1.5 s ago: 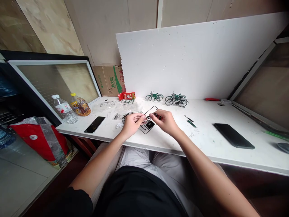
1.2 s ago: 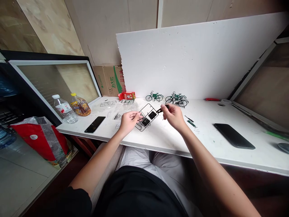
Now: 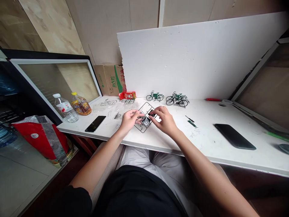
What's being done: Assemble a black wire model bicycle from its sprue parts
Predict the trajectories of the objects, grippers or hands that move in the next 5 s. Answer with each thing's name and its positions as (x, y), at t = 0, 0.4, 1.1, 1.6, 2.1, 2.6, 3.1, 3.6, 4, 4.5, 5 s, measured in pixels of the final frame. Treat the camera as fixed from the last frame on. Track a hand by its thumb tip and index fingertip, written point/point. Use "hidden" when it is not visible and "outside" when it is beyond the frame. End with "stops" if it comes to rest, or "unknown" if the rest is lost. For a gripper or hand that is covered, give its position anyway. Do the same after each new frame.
black plastic sprue frame with parts: (145, 117) (145, 117) (142, 122) (144, 124) (144, 121) (147, 120) (144, 121) (144, 125) (147, 117) (145, 113) (144, 113)
left hand: (141, 110)/(140, 112) (142, 110)/(141, 112) (148, 122)/(146, 119) (150, 124)/(150, 121) (148, 120)/(147, 116) (150, 120)/(149, 113) (146, 116)/(145, 116) (149, 123)/(147, 117) (141, 111)/(148, 114) (149, 118)/(151, 115) (148, 117)/(150, 115)
right hand: (151, 117)/(150, 114) (152, 117)/(150, 112) (148, 121)/(147, 115) (150, 123)/(147, 118) (149, 118)/(151, 111) (149, 115)/(153, 118) (149, 117)/(151, 106) (150, 120)/(147, 116) (151, 117)/(153, 112) (149, 118)/(151, 119) (147, 118)/(150, 116)

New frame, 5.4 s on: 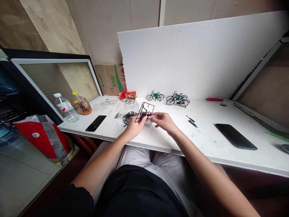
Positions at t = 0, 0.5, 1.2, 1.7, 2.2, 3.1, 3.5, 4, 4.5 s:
black plastic sprue frame with parts: (144, 113) (144, 114) (146, 117) (146, 117) (146, 119) (147, 121) stops
left hand: (147, 117)/(149, 116) (148, 119)/(147, 121) (148, 122)/(147, 124) (150, 122)/(148, 125) (150, 124)/(149, 126) (151, 126)/(148, 128) stops
right hand: (149, 117)/(149, 117) (147, 118)/(147, 119) (148, 120)/(148, 119) (148, 120)/(148, 120) (148, 121)/(148, 121) stops

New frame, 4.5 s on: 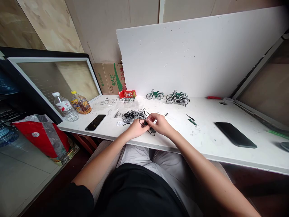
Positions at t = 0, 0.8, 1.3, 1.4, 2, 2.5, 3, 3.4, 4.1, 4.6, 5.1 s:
black plastic sprue frame with parts: (147, 122) (149, 124) (149, 124) (149, 124) (147, 118) (149, 117) (148, 118) (147, 122) (149, 120) (154, 125) (153, 123)
left hand: (150, 126)/(148, 129) (151, 128)/(149, 130) (151, 127)/(149, 129) (151, 127)/(149, 129) (154, 128)/(152, 124) (150, 119)/(146, 123) (145, 111)/(143, 110) (141, 108)/(147, 111) (144, 110)/(150, 116) (149, 117)/(148, 117) (148, 116)/(146, 117)
right hand: (148, 120)/(148, 122) (149, 121)/(148, 123) (149, 122)/(148, 122) (149, 122)/(148, 122) (149, 117)/(149, 119) (152, 111)/(152, 119) (153, 110)/(153, 118) (151, 114)/(151, 108) (147, 119)/(144, 112) (150, 118)/(147, 116) (149, 118)/(148, 116)

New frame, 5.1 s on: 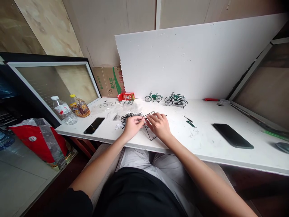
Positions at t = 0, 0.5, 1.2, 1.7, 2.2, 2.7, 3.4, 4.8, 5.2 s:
black plastic sprue frame with parts: (152, 125) (151, 129) (152, 130) (151, 129) (146, 132) (146, 129) (148, 128) (150, 127) (152, 127)
left hand: (146, 119)/(145, 120) (144, 120)/(145, 118) (143, 120)/(146, 117) (142, 120)/(146, 119) (143, 119)/(144, 118) (141, 116)/(141, 115) (143, 117)/(145, 119) (143, 117)/(146, 122) (145, 121)/(146, 125)
right hand: (148, 120)/(146, 118) (148, 120)/(146, 119) (147, 119)/(148, 122) (147, 119)/(153, 116) (148, 118)/(150, 117) (149, 119)/(150, 112) (148, 119)/(147, 116) (148, 123)/(145, 119) (148, 123)/(145, 119)

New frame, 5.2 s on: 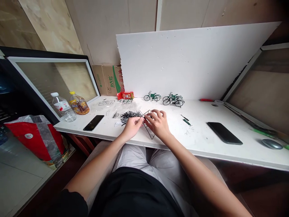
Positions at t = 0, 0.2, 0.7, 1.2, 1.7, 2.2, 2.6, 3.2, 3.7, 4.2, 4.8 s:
black plastic sprue frame with parts: (150, 124) (151, 125) (150, 127) (152, 127) (153, 126) (152, 127) (143, 130) (150, 126) (148, 122) stops
left hand: (145, 118)/(145, 123) (144, 120)/(143, 124) (143, 120)/(146, 119) (144, 122)/(147, 121) (144, 123)/(146, 121) (143, 122)/(147, 121) (142, 118)/(142, 117) (146, 117)/(143, 118) (148, 118)/(147, 121) (149, 118)/(148, 121) (145, 117)/(145, 120)
right hand: (147, 120)/(144, 117) (147, 119)/(144, 118) (151, 119)/(145, 119) (151, 119)/(148, 122) (150, 121)/(149, 127) (149, 120)/(148, 124) (148, 117)/(148, 119) (145, 119)/(145, 119) (152, 118)/(149, 121) (150, 119)/(149, 122) (151, 117)/(149, 117)

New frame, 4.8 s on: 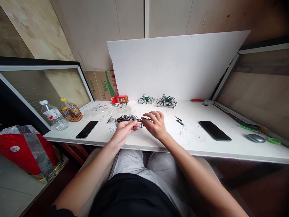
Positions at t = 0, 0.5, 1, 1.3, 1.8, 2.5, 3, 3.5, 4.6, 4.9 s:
black plastic sprue frame with parts: (142, 123) (144, 128) (144, 130) (136, 131) (140, 129) (143, 129) (143, 131) (141, 125) stops
right hand: (144, 120)/(142, 120) (145, 120)/(141, 119) (143, 120)/(140, 119) (137, 128)/(136, 122) (138, 126)/(135, 120) (145, 121)/(139, 120) (145, 123)/(140, 123) (142, 122)/(139, 124) (143, 123)/(141, 124) (145, 123)/(140, 125)

